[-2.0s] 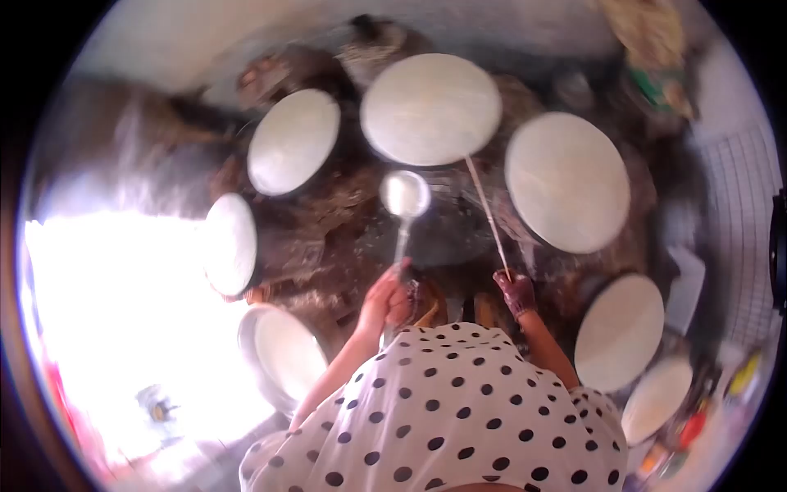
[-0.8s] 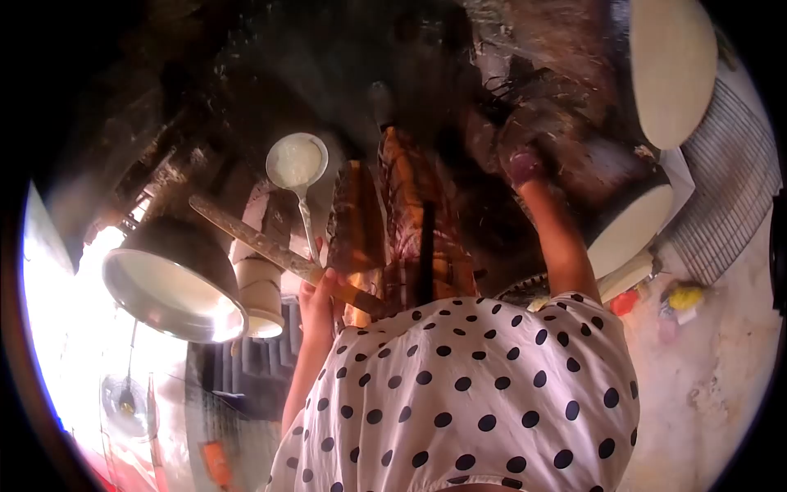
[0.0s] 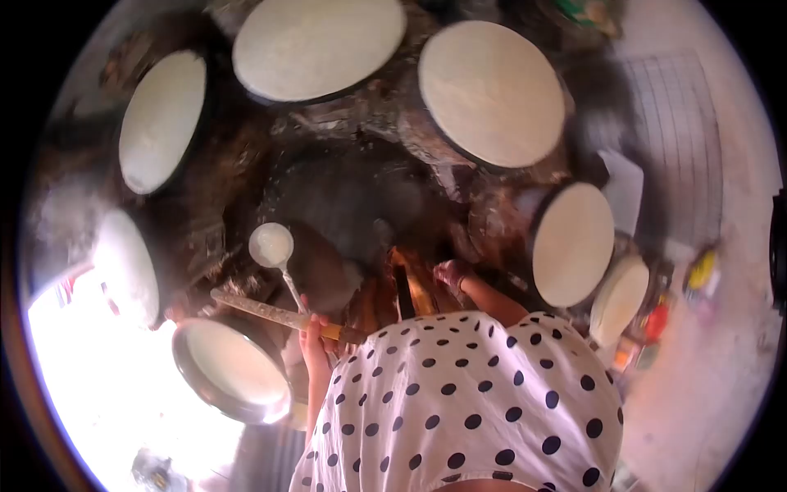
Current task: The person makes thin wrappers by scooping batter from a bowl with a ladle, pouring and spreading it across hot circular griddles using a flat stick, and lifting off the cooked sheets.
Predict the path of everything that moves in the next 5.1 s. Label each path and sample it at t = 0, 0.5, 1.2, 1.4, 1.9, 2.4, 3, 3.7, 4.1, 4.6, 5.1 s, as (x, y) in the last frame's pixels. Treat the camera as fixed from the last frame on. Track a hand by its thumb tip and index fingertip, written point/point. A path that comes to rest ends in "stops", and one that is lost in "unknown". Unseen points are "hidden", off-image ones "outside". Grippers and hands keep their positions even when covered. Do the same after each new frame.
metal ladle: (273, 251) (468, 214) (405, 217) (365, 207) (348, 235) (344, 233) (309, 223) (121, 310) (99, 332) (74, 295) (74, 269)
flat wooden spreading stick: (285, 317) (438, 299) (380, 308) (359, 280) (345, 274) (340, 274) (295, 284) (153, 353) (124, 365) (92, 321) (88, 294)
thin round wrapper sheet: (162, 121) (162, 121) (162, 121) (162, 121) (162, 121) (162, 121) (162, 121) (162, 121) (162, 121) (162, 121) (153, 140)
left hand: (315, 320)/(305, 300) (457, 303)/(459, 277) (415, 317)/(403, 287) (385, 288)/(372, 270) (369, 280)/(361, 274) (367, 279)/(358, 274) (345, 291)/(334, 276) (154, 347)/(154, 329) (121, 356)/(123, 344) (89, 313)/(92, 304) (87, 284)/(90, 277)
right hand: (437, 281)/(438, 277) (583, 298)/(575, 292) (529, 221)/(517, 227) (478, 253)/(481, 254) (475, 223)/(475, 221) (476, 224)/(477, 223) (445, 257)/(445, 252) (209, 186)/(220, 180) (157, 151)/(175, 149) (118, 155)/(124, 146) (150, 89)/(159, 77)

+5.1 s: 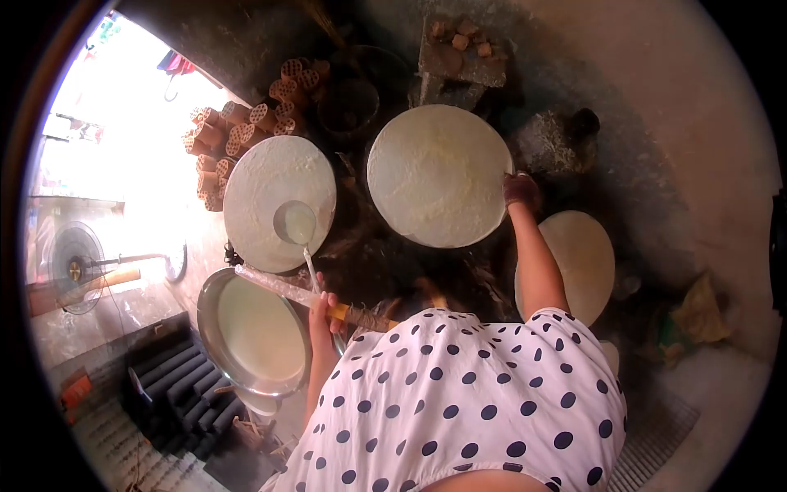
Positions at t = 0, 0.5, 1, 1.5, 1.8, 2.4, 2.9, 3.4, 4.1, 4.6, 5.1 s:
metal ladle: (298, 230) (293, 236) (292, 236) (418, 301) (545, 401) outside outside (380, 481) (386, 392) outside outside
flat wooden spreading stick: (307, 298) (307, 305) (302, 304) (393, 360) (497, 426) outside outside (441, 480) (417, 421) outside outside
thin round wrapper sheet: (439, 176) (438, 180) (461, 173) (528, 359) (551, 485) outside outside stops
left hand: (323, 298)/(321, 279) (320, 303)/(318, 283) (315, 302)/(314, 283) (405, 361)/(406, 338) (505, 430)/(512, 414) outside outside outside/(382, 488) (375, 408)/(378, 405) outside outside
right hand: (507, 181)/(518, 181) (504, 176)/(508, 180) (541, 196)/(538, 199) (543, 374)/(539, 362) outside outside outside (447, 490)/(445, 486) (429, 435)/(427, 425) outside outside

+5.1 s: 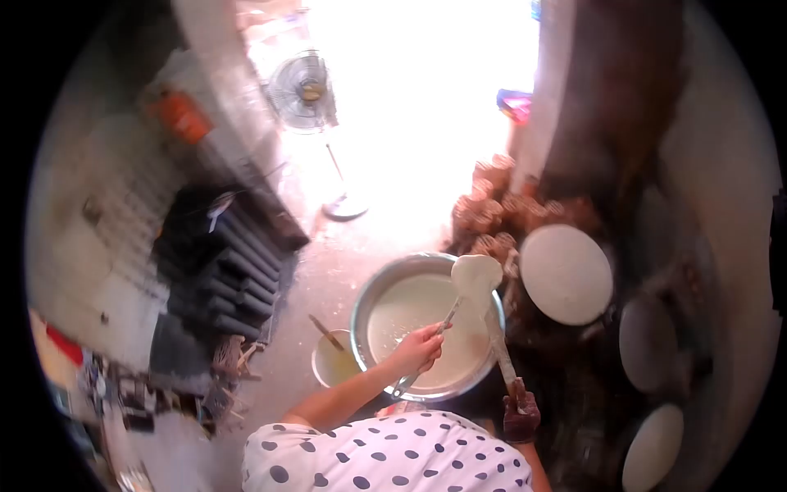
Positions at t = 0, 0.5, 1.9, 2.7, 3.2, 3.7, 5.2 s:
metal ladle: (473, 279) (656, 337) (680, 274) (661, 265) (660, 274) (654, 277) (644, 297)
flat wooden spreading stick: (503, 354) (629, 384) (674, 319) (678, 308) (680, 307) (676, 301) (675, 303)
left hand: (443, 339)/(452, 329) (639, 341)/(643, 344) (665, 285)/(665, 280) (648, 289)/(647, 285) (647, 303)/(645, 297) (642, 308)/(643, 301) (635, 329)/(636, 325)
right hand: (509, 393)/(513, 378) (614, 416)/(626, 408) (664, 338)/(664, 337) (671, 324)/(669, 326) (674, 325)/(674, 325) stops

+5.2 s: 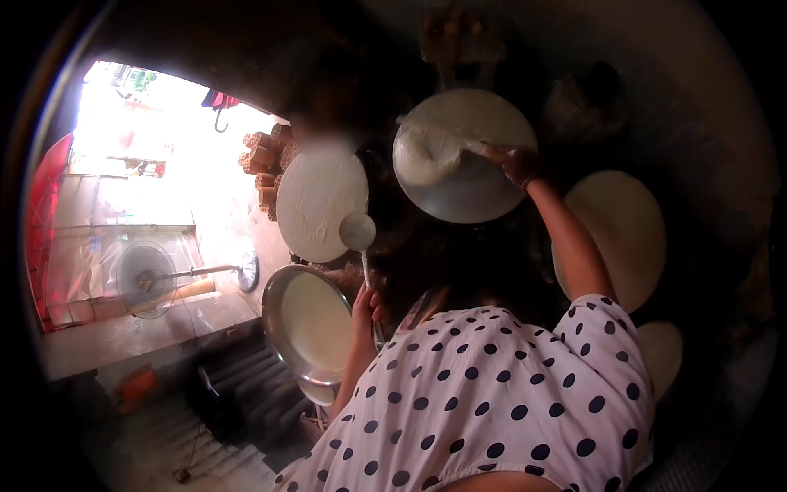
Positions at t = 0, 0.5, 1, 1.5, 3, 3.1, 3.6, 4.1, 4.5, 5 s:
metal ladle: (358, 237) (355, 271) (332, 297) (314, 302) (357, 253) (362, 251) (407, 236) (436, 181) (404, 200) (290, 249)
flat wooden spreading stick: (465, 144) (470, 191) (437, 229) (434, 249) (495, 189) (463, 183) (502, 189) (468, 212) (459, 211) (320, 271)
left hand: (368, 289)/(371, 279) (368, 318)/(371, 306) (339, 342)/(343, 330) (321, 343)/(326, 332) (358, 306)/(364, 290) (359, 305)/(367, 290) (388, 285)/(397, 273) (440, 220)/(445, 222) (392, 251)/(403, 239) (276, 286)/(286, 279)
right hand: (497, 163)/(503, 156) (508, 199)/(511, 187) (439, 255)/(439, 261) (435, 272)/(433, 282) (491, 222)/(501, 216) (473, 215)/(473, 211) (518, 212)/(520, 205) (478, 244)/(481, 240) (482, 238)/(480, 225) (341, 277)/(344, 268)

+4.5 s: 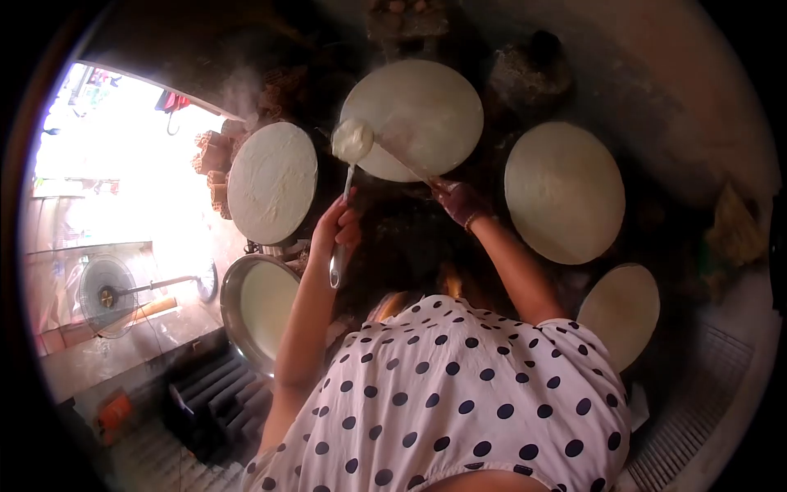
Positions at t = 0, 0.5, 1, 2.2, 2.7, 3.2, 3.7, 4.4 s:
metal ladle: (352, 148) (242, 229) (253, 229) (381, 212) (369, 251) (564, 388) (633, 424) (617, 337)
flat wooden spreading stick: (409, 166) (276, 255) (440, 301) (613, 141) (634, 240) (650, 369) (642, 440) (590, 388)
thin round wrapper sheet: (620, 315) (620, 315) (620, 315) (530, 195) (533, 218) (659, 475) (639, 443) (623, 435)
left hand: (343, 201)/(354, 188) (231, 271)/(241, 263) (233, 292)/(248, 277) (347, 285)/(364, 268) (322, 320)/(341, 301) (494, 407)/(513, 401) (581, 452)/(594, 442) (580, 337)/(579, 337)
right hand: (435, 188)/(432, 179) (297, 257)/(300, 247) (428, 315)/(433, 328) (614, 188)/(615, 186) (590, 282)/(603, 284) outside (620, 467)/(622, 464) (563, 422)/(580, 413)

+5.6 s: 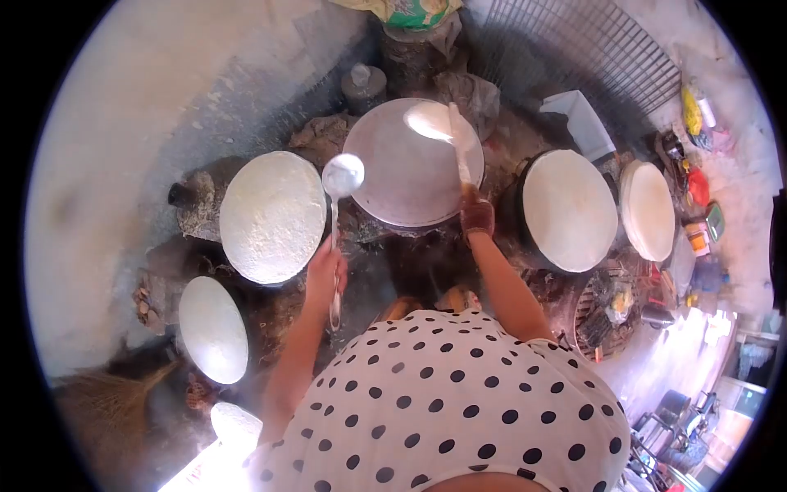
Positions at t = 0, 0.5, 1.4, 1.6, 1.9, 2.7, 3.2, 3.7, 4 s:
metal ladle: (342, 182) (329, 229) (382, 266) (386, 266) (380, 258) (399, 304) (395, 341) (339, 400) (330, 400)
flat wooden spreading stick: (461, 157) (469, 145) (470, 129) (445, 156) (441, 155) (459, 187) (517, 201) (437, 285) (406, 287)
left hand: (337, 252)/(339, 234) (347, 304)/(350, 283) (411, 334)/(409, 315) (413, 330)/(412, 312) (407, 322)/(406, 304) (433, 356)/(430, 339) (421, 391)/(423, 377) (360, 439)/(363, 427) (350, 440)/(353, 428)
right hand: (464, 191)/(467, 181) (477, 177)/(477, 174) (494, 157)/(493, 150) (479, 173)/(475, 164) (480, 169)/(475, 157) (503, 178)/(491, 166) (542, 238)/(535, 229) (440, 317)/(435, 323) (419, 317)/(420, 325)

